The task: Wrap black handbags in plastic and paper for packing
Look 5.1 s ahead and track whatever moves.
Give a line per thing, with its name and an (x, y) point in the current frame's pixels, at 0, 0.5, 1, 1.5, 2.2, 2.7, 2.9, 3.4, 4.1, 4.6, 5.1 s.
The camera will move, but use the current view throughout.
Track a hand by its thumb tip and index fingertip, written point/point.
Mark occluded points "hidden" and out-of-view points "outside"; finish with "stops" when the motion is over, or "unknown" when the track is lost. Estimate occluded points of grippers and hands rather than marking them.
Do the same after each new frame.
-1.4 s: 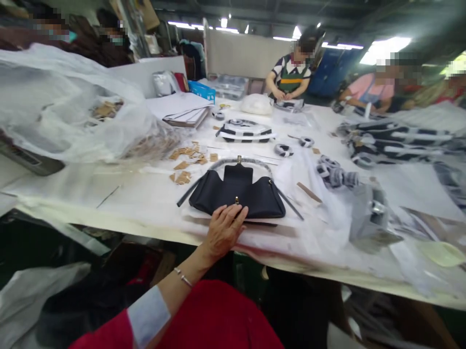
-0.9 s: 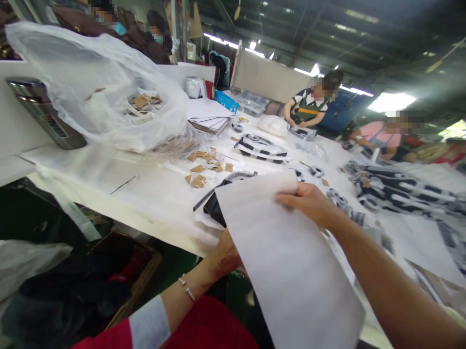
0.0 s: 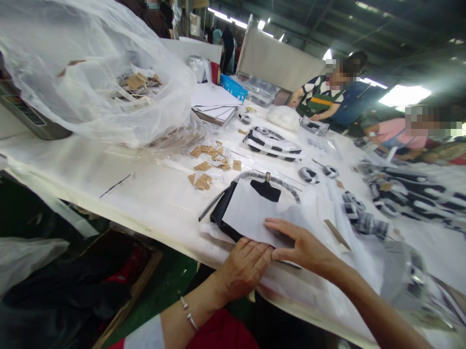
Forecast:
left hand: (266, 262)/(274, 253) (263, 261)/(273, 255) (268, 270)/(280, 268) (254, 240)/(263, 231) (260, 246)/(263, 242) (256, 239)/(262, 236) (256, 238)/(258, 239) (256, 236)/(258, 235) (259, 238)/(262, 241) (253, 237)/(263, 231) (269, 218)/(270, 216)
right hand: (272, 255)/(264, 225) (271, 235)/(260, 230) (263, 250)/(254, 233) (268, 247)/(265, 226) (269, 236)/(260, 225) (267, 235)/(262, 225) (266, 234)/(259, 230) (267, 235)/(258, 224) (276, 220)/(266, 210) (257, 208)/(254, 203) (261, 209)/(256, 208)

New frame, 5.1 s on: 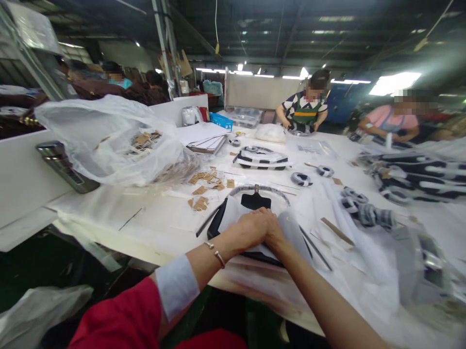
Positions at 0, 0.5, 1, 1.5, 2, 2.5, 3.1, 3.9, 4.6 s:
black handbag: (253, 225) (254, 225) (255, 227) (255, 228) (251, 229) stops
white tissue paper sheet: (257, 227) (261, 229) (258, 227) (256, 228) (241, 238) stops
left hand: (260, 224)/(261, 222) (255, 216)/(254, 212) (253, 211)/(251, 213) (254, 211)/(250, 211) (231, 205)/(234, 197) (232, 207)/(237, 199) (234, 209)/(239, 199) (236, 209)/(241, 200) (252, 216)/(259, 213)
right hand: (254, 218)/(251, 218) (258, 210)/(255, 214) (254, 204)/(256, 212) (260, 205)/(269, 194) (263, 208)/(260, 215) (255, 226)/(252, 223) (255, 236)/(253, 234) (257, 241)/(253, 232) (256, 238)/(252, 237)

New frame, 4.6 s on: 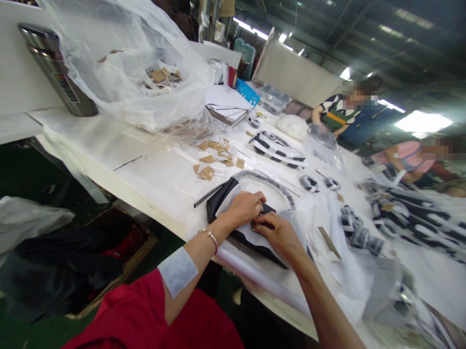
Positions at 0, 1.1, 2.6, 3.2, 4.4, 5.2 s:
black handbag: (253, 219) (254, 218) (262, 213) stops
white tissue paper sheet: (255, 226) (255, 226) (276, 221) (269, 221) (272, 229) (270, 223)
left hand: (258, 204)/(265, 203) (268, 216)/(268, 212) (244, 237)/(264, 225) (250, 203)/(248, 191) (241, 232)/(262, 229) (242, 233)/(264, 233)
right hand: (256, 225)/(252, 224) (249, 275)/(244, 262) (270, 242)/(265, 229) (270, 246)/(261, 227) (270, 249)/(263, 230) (268, 246)/(261, 227)

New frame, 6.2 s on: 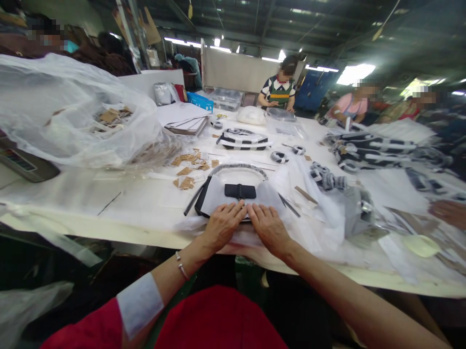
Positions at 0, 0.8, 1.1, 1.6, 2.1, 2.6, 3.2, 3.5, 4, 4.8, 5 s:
white rectangular foam pad: hidden hidden hidden hidden (316, 167) (247, 205) (243, 206) (242, 206) (240, 207) (240, 200) (238, 200)
left hand: (237, 217)/(248, 208) (234, 215)/(245, 209) (232, 216)/(245, 210) (231, 217)/(245, 212) (237, 221)/(245, 213) (238, 224)/(244, 215) (237, 225)/(242, 211) (238, 223)/(242, 214) (240, 229)/(246, 213) (235, 213)/(246, 204) (233, 210)/(243, 202)
right hand: (257, 218)/(248, 207) (260, 222)/(248, 205) (285, 238)/(273, 217) (295, 199)/(298, 194) (338, 174)/(336, 167) (266, 199)/(263, 201) (267, 203)/(260, 204) (254, 219)/(245, 208) (251, 228)/(242, 213) (251, 211)/(247, 206) (249, 209)/(247, 209)

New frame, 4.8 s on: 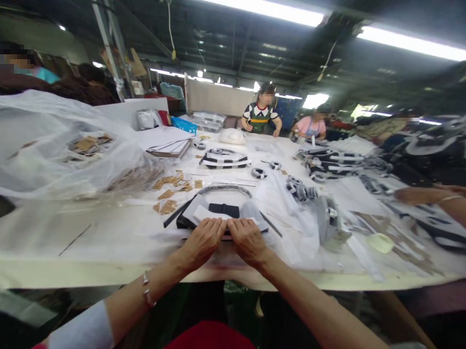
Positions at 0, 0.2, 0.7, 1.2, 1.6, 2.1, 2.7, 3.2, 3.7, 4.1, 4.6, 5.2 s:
black handbag: (223, 216) (223, 216) (216, 211) (211, 202) (209, 200) (213, 202) (212, 203) (210, 198) (221, 218) stops
white tissue paper sheet: (224, 216) (224, 216) (202, 199) (198, 191) (197, 191) (200, 193) (200, 194) (201, 183) (222, 216) (223, 219) (221, 220) (220, 221)
white rectangular foam pad: (222, 219) (220, 220) (195, 209) hidden hidden hidden hidden hidden (219, 219) (221, 222) stops
long translucent paper strip: hidden hidden hidden (269, 190) (268, 191) (253, 220) (242, 236) (224, 228) (214, 263) (239, 189) (234, 203) (233, 197)
left hand: (218, 234)/(227, 223) (216, 231)/(225, 221) (202, 223)/(210, 211) (198, 214)/(195, 202) (199, 214)/(196, 203) (198, 216)/(197, 204) (197, 217)/(196, 205) (196, 215)/(190, 203) (208, 231)/(218, 221) (209, 231)/(219, 225) (210, 234)/(218, 227) (211, 234)/(218, 227)
right hand: (233, 229)/(228, 225) (231, 228)/(229, 228) (274, 214)/(269, 205) (259, 211)/(259, 206) (266, 210)/(264, 213) (245, 260)/(249, 261) (247, 229)/(250, 216) (227, 231)/(226, 215) (268, 199)/(265, 201) (243, 196)/(244, 198) (237, 208)/(240, 209) (237, 201)/(239, 200)

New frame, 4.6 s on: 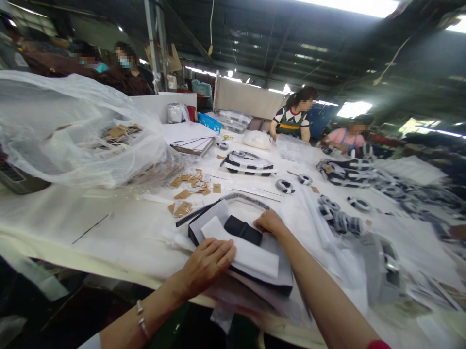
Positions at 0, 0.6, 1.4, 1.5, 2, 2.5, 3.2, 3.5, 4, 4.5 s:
black handbag: (240, 246) (239, 246) (236, 249) (235, 247) (238, 250) (250, 252) (250, 254) (248, 253) (250, 250) (248, 256)
white tissue paper sheet: (240, 244) (239, 244) (237, 247) (237, 244) (240, 246) (252, 249) (251, 250) (251, 251) (251, 250) (249, 257)
white rectangular foam pad: (240, 249) (239, 250) (239, 251) (241, 249) (241, 249) (253, 253) (251, 258) stops
long translucent paper strip: (256, 223) (256, 214) (251, 244) (252, 278) (251, 276) (262, 270) (261, 274) (267, 269) (263, 259) (261, 252)
left hand: (225, 259)/(236, 252) (226, 260)/(236, 251) (227, 260)/(235, 252) (226, 261)/(235, 253) (229, 261)/(236, 252) (244, 270)/(250, 257) (242, 283)/(250, 265) (245, 274)/(242, 275) (255, 265)/(257, 252) (254, 265)/(257, 258)
right hand: (256, 225)/(259, 228) (256, 217)/(259, 215) (263, 253)/(263, 240) outside/(249, 332) (224, 302)/(213, 305) (251, 334)/(238, 315) outside (269, 257)/(261, 249) (264, 271)/(257, 269) outside

